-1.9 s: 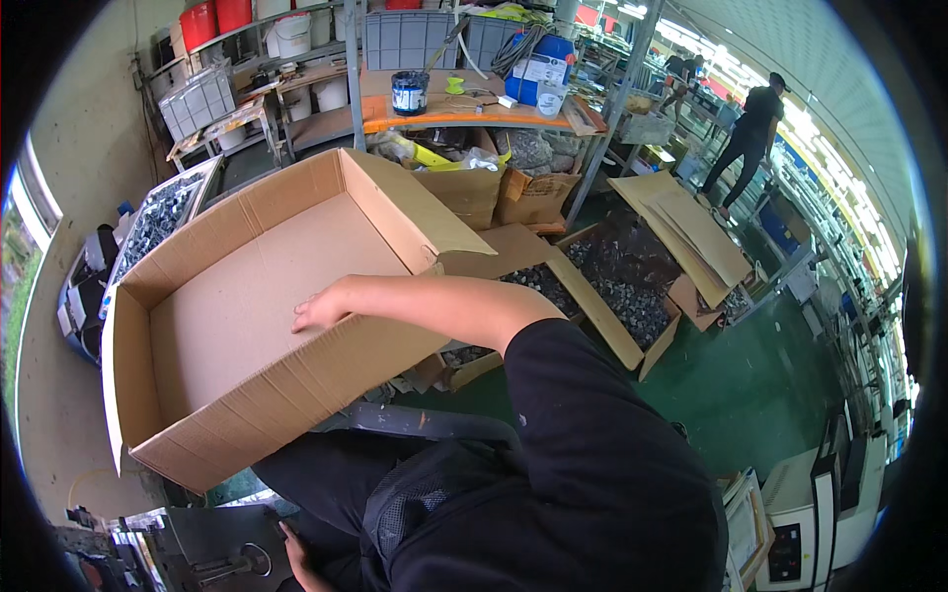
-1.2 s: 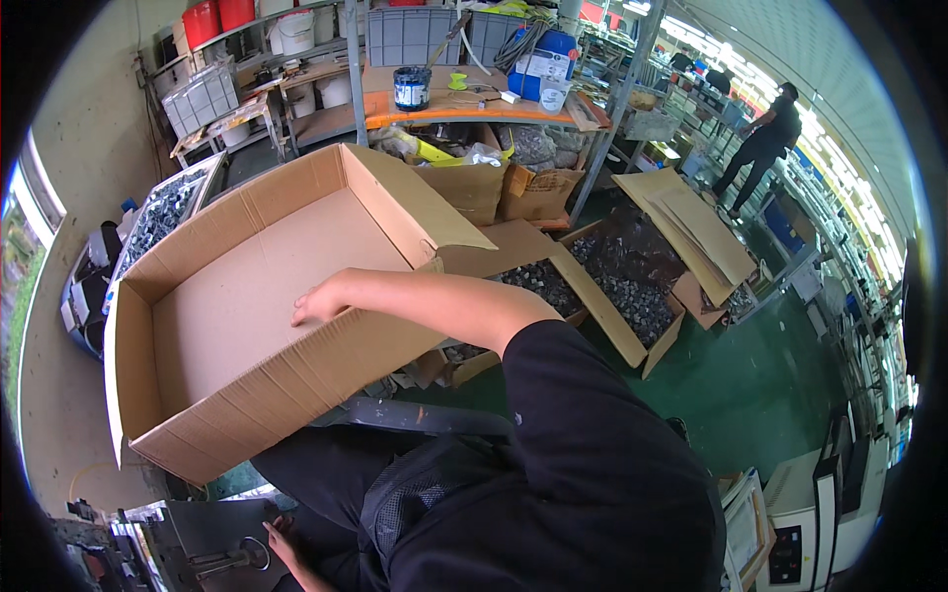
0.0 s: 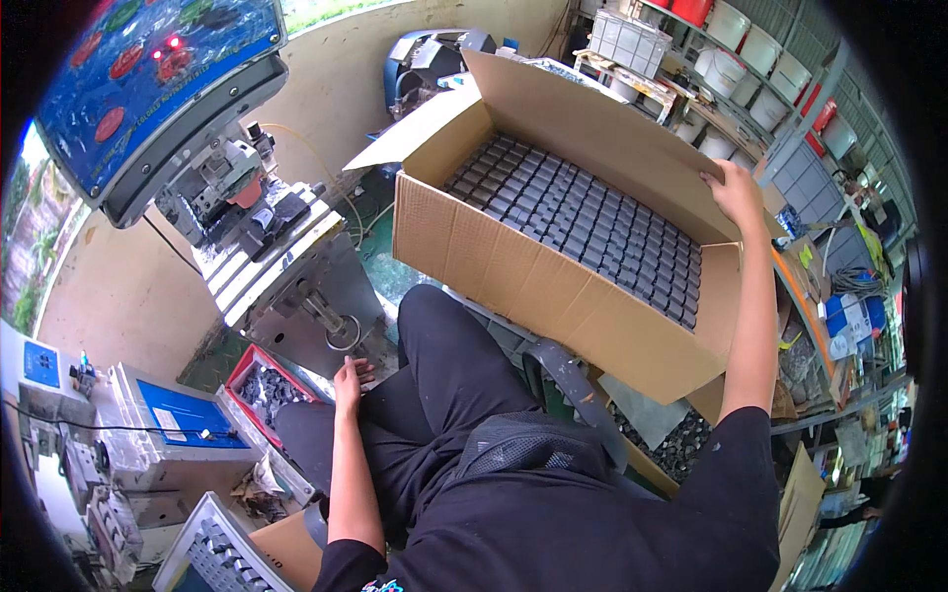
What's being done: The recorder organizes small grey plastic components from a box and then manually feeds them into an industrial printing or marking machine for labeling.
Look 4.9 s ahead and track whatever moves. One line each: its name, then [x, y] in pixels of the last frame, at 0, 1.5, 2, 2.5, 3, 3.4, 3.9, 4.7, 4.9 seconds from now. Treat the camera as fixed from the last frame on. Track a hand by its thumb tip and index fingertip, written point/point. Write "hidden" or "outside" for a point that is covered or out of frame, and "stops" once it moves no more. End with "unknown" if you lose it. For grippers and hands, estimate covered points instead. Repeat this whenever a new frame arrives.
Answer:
flat cardboard divider sheet: [600, 141] [621, 146] [619, 146] [616, 146] [621, 131] [606, 149] [741, 138] [772, 398] [748, 412]
left hand: [348, 354]/[366, 361] [366, 384]/[365, 403] [365, 384]/[364, 402] [364, 386]/[361, 406] [365, 387]/[356, 401] [368, 381]/[358, 396] [357, 380]/[360, 392] [363, 389]/[365, 402] [360, 392]/[361, 404]
right hand: [704, 176]/[709, 163] [700, 89]/[711, 94] unknown

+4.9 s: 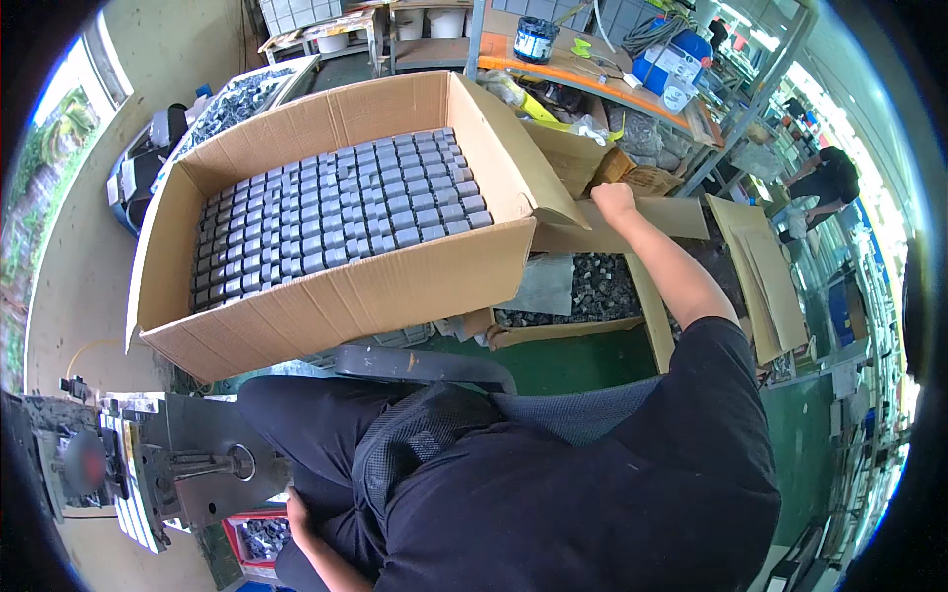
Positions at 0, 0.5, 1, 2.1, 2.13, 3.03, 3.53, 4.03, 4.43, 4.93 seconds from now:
flat cardboard divider sheet: [622, 225] [591, 229] [579, 232] hidden hidden hidden hidden hidden hidden hidden
batch of small grey plastic components: [338, 210] [338, 210] [338, 210] [338, 210] [338, 210] [314, 239] [308, 225] [322, 234] [326, 240] [330, 243]
left hand: [300, 487]/[314, 491] [302, 486]/[314, 494] [309, 490]/[319, 500] [302, 497]/[316, 510] [302, 498]/[317, 511] [300, 495]/[313, 508] [299, 492]/[313, 503] [303, 494]/[320, 505] stops
right hand: [604, 195]/[603, 198] [600, 207]/[599, 208] [611, 205]/[612, 199] [398, 143]/[420, 131] [397, 144]/[419, 133] [264, 228]/[287, 219] [210, 283]/[228, 262] [287, 153]/[301, 141] [267, 179]/[275, 167] [233, 185]/[238, 164]

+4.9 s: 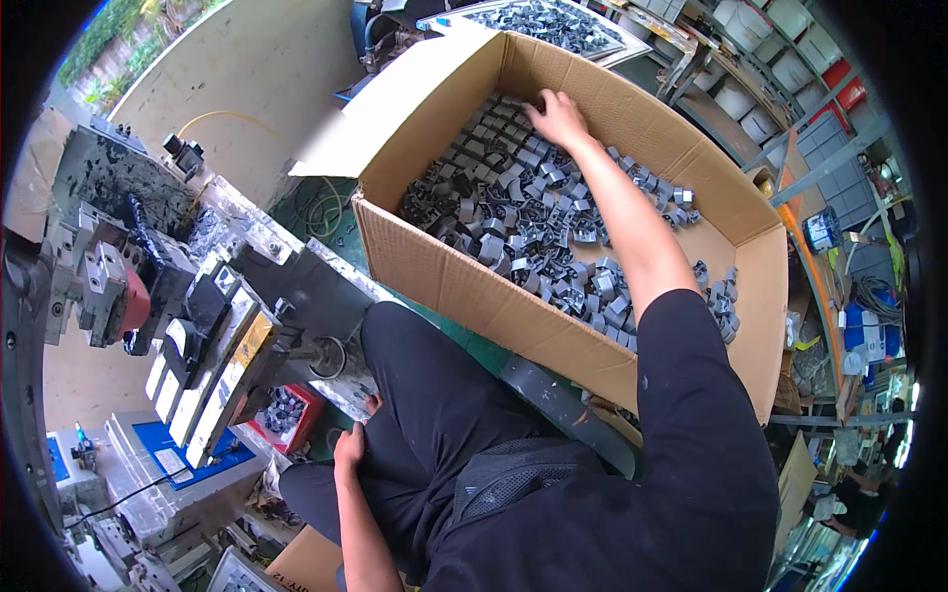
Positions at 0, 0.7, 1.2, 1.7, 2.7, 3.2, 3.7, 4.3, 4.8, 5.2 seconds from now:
batch of small grey plastic components: [545, 222] [548, 211] [573, 203] [568, 189] [553, 214] [541, 216] [518, 218] [518, 224] [538, 218] [535, 209]
right hand: [524, 106]/[539, 89] [472, 110]/[480, 90] [471, 164]/[470, 145] [468, 175]/[465, 155] [590, 154]/[588, 141] [593, 143]/[598, 144] [479, 135]/[488, 128] [447, 210]/[456, 203] [618, 173]/[622, 153] [619, 187]/[622, 174]

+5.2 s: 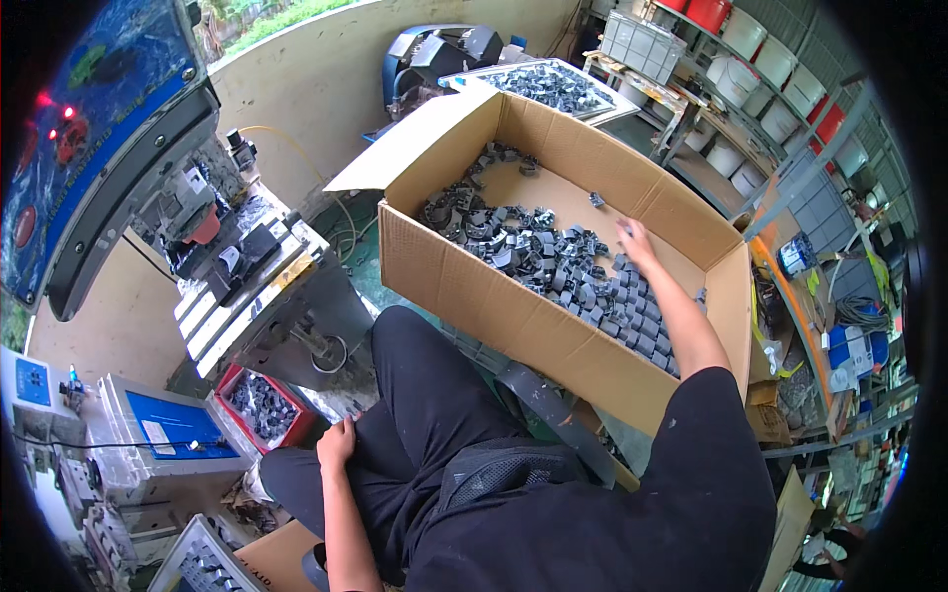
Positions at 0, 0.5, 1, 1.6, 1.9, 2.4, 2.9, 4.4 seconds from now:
batch of small grey plastic components: [541, 252] [538, 246] [555, 248] [554, 251] [548, 239] [522, 230] [519, 219] [511, 196]
left hand: [349, 416]/[347, 428] [350, 416]/[348, 427] [346, 419]/[345, 425] [345, 416]/[345, 422] [351, 409]/[349, 419] [353, 409]/[351, 419] [357, 406]/[360, 413] [370, 394]/[371, 405]
right hand: [613, 227]/[617, 217] [584, 206]/[580, 197] [687, 298]/[704, 293] [675, 313]/[662, 324] [625, 279]/[612, 293] [559, 232]/[548, 248] [547, 127]/[553, 141] [551, 179]/[553, 176]

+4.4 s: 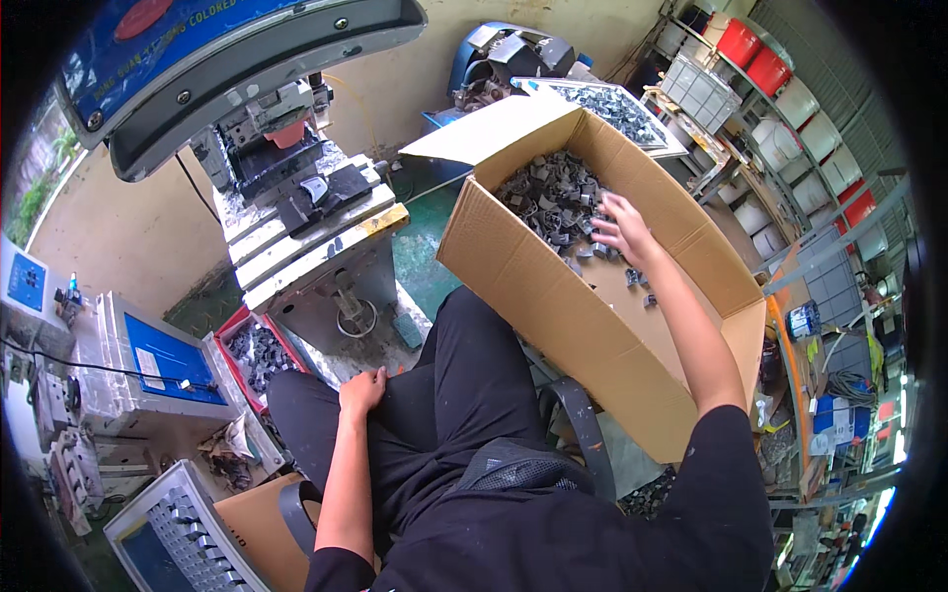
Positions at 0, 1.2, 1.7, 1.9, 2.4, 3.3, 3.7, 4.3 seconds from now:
batch of small grey plastic components: [560, 204] [572, 209] [572, 209] [572, 209] [578, 217] [575, 224] [568, 216] [562, 224]
right hand: [606, 197]/[604, 195] [671, 381]/[676, 393] [664, 398]/[661, 400] [661, 388]/[657, 389] [658, 361]/[663, 357] [605, 291]/[585, 305] [564, 220]/[545, 235] [607, 149]/[596, 161]

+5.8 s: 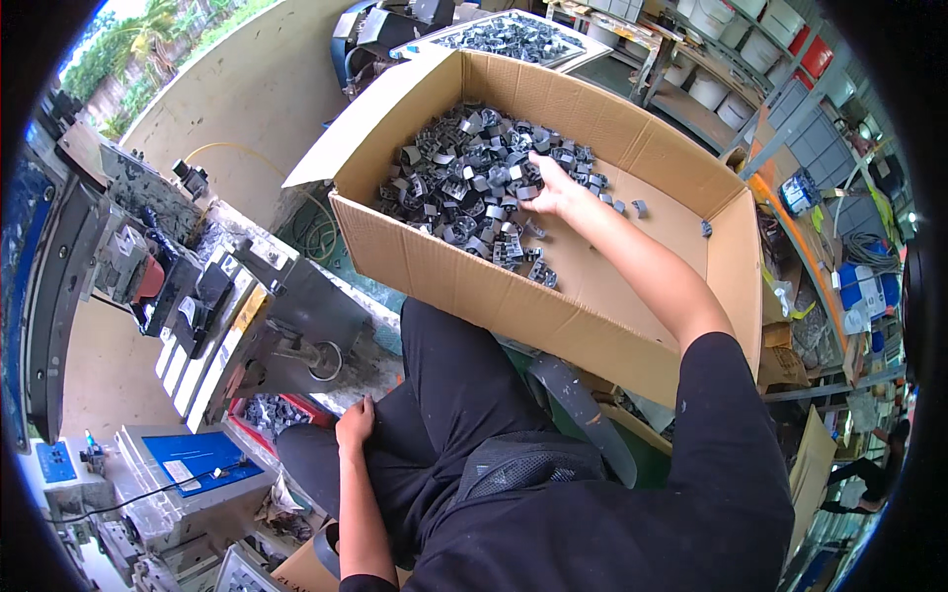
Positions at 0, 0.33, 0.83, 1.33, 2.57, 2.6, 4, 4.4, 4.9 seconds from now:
batch of small grey plastic components: [471, 181] [466, 179] [482, 171] [482, 171] [486, 167] [485, 167] [476, 171] stops
right hand: [529, 151]/[514, 164] [518, 79]/[509, 91] [660, 178]/[663, 176] [661, 188]/[668, 193] [539, 133]/[534, 141] [539, 133]/[531, 142] [542, 244]/[534, 195] [567, 299]/[546, 269] [516, 276]/[483, 241]

